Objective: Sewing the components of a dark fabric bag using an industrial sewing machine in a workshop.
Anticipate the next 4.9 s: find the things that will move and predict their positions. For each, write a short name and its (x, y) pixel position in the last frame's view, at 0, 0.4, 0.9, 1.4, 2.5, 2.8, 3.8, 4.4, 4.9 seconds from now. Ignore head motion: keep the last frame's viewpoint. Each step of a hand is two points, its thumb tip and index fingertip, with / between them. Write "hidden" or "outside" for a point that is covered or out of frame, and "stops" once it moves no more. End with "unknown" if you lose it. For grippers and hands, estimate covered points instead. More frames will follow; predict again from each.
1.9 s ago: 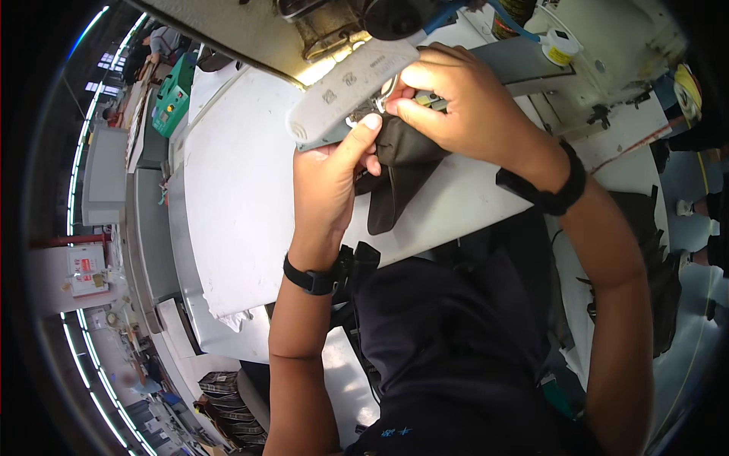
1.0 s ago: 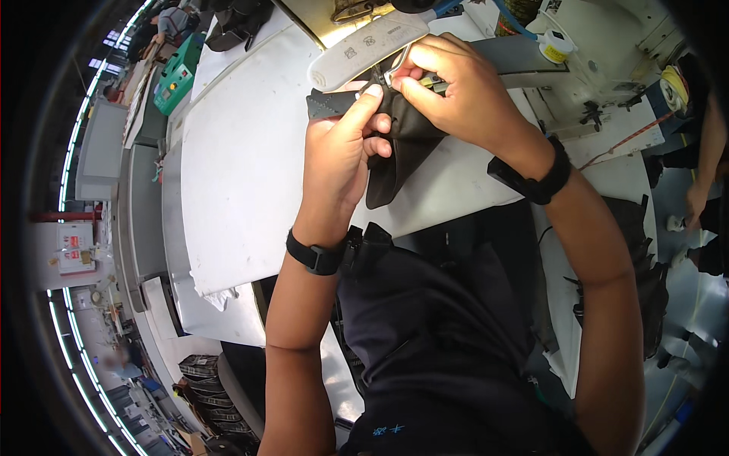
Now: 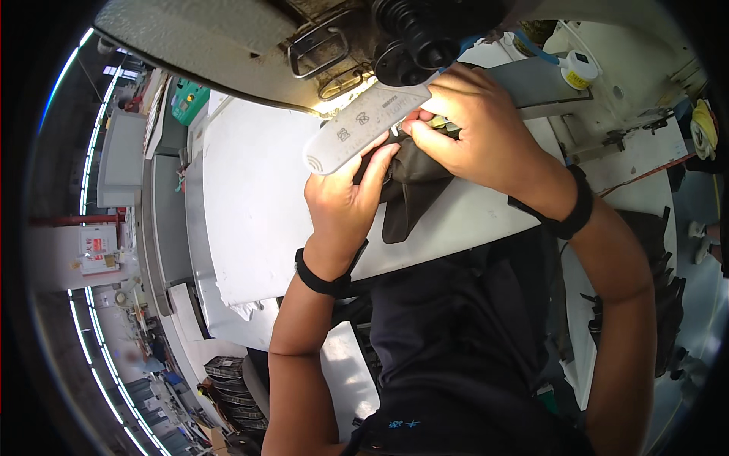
dark fabric zippered bag: (415, 177) (415, 173) (412, 175) (413, 175) (422, 171) (420, 172) (424, 170) (423, 172) (425, 164)
left hand: (392, 151)/(379, 131) (386, 152)/(393, 134) (386, 143)/(394, 131) (388, 145)/(395, 133) (393, 131)/(378, 109) (397, 131)/(382, 113) (395, 133)/(393, 121) (393, 130)/(391, 120) (392, 126)/(383, 114)
right hand: (419, 122)/(424, 120) (420, 122)/(425, 118) (421, 118)/(426, 116) (418, 116)/(424, 114) (415, 117)/(418, 109) (421, 115)/(427, 111) (420, 115)/(423, 109) (418, 110)/(420, 108) (449, 145)/(459, 133)

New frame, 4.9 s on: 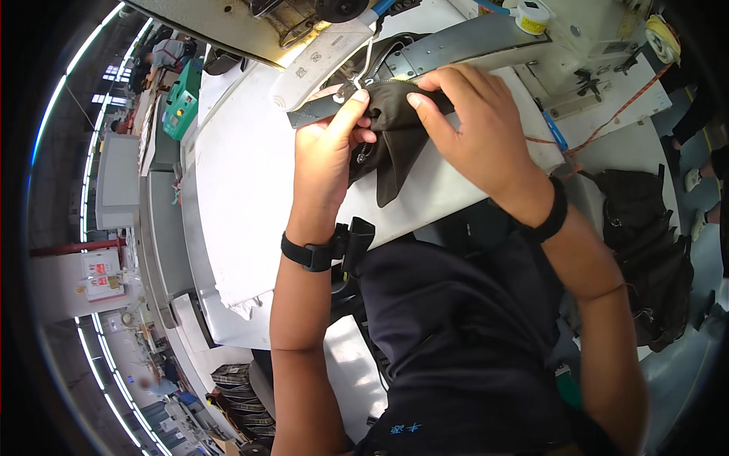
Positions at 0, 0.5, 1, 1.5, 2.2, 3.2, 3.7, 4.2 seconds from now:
dark fabric zippered bag: (398, 125) (384, 131) (390, 138) (388, 135) (390, 128) (399, 120) stops
right hand: (418, 103)/(426, 90) (388, 111)/(401, 112) (387, 93)/(425, 106) (388, 88)/(427, 96) (387, 86)/(429, 97) unknown

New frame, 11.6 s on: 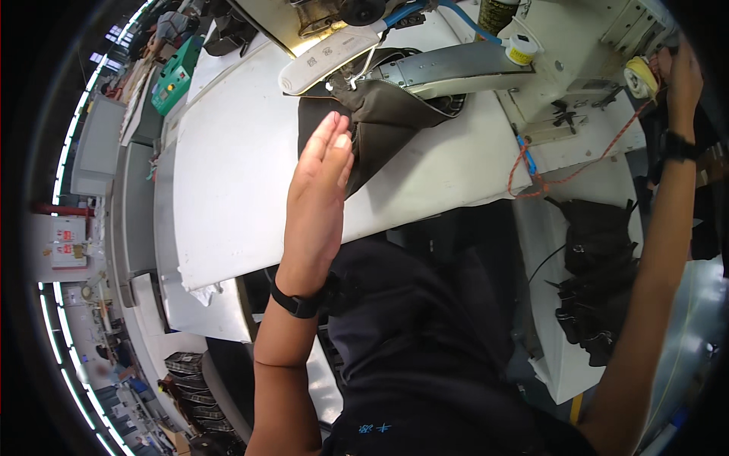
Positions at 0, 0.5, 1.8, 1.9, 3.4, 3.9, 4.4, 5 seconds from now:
dark fabric zippered bag: (382, 117) (378, 116) (389, 102) (388, 102) (365, 122) (366, 118) (373, 109) (364, 124)
left hand: (336, 136)/(337, 118) (336, 94)/(356, 87) (403, 102)/(336, 79) (402, 104)/(336, 79) (361, 97)/(346, 84) (360, 98)/(357, 59) (371, 127)/(346, 86) (358, 106)/(353, 110)

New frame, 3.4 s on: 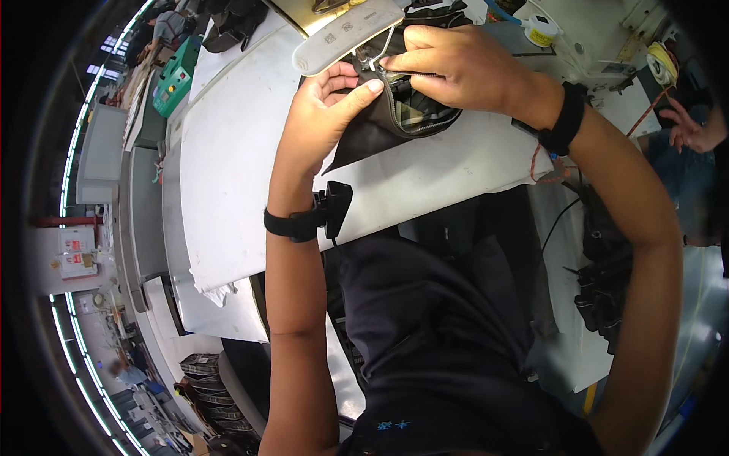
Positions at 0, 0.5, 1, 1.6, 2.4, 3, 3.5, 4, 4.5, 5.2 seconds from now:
dark fabric zippered bag: (382, 108) (382, 104) (389, 94) (380, 110) (384, 114) (382, 93) (376, 111) (372, 110) (378, 110) (379, 107)
left hand: (377, 81)/(358, 69) (375, 83)/(368, 44) (387, 113)/(359, 71) (374, 91)/(368, 96) (386, 91)/(368, 78) (369, 113)/(361, 88) (367, 101)/(358, 92) (367, 80)/(364, 69) (375, 81)/(360, 69) (383, 88)/(367, 68)
right hand: (416, 79)/(396, 67) (403, 90)/(407, 82) (404, 85)/(408, 80) (404, 93)/(393, 75) (409, 91)/(395, 73) (405, 85)/(406, 79) (401, 90)/(403, 87) (405, 84)/(408, 80) (406, 90)/(418, 83) (405, 87)/(403, 81)

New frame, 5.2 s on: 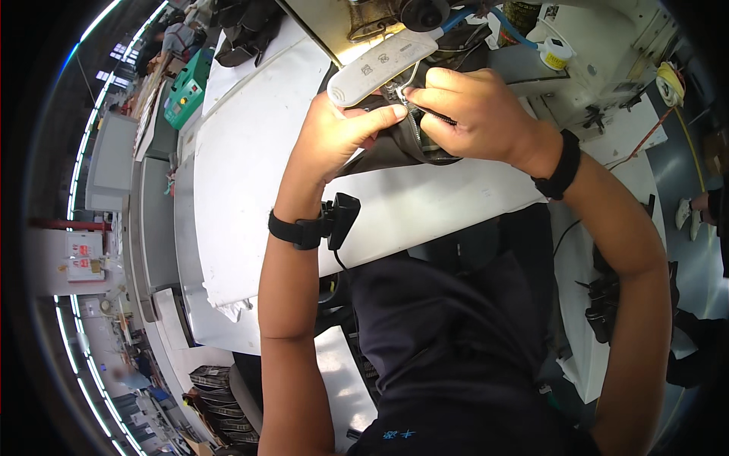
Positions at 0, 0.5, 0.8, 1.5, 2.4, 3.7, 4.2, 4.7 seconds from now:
left hand: (406, 113)/(388, 90) (410, 114)/(390, 89) (426, 129)/(380, 86) (393, 135)/(394, 111) (391, 106)/(384, 86) (401, 107)/(389, 85) (399, 107)/(385, 85) (397, 106)/(383, 87)
right hand: (427, 112)/(425, 106) (428, 110)/(423, 103) (429, 111)/(425, 103) (426, 111)/(441, 114) (428, 108)/(415, 97) (435, 98)/(416, 91) (426, 103)/(421, 94) (427, 103)/(431, 102)

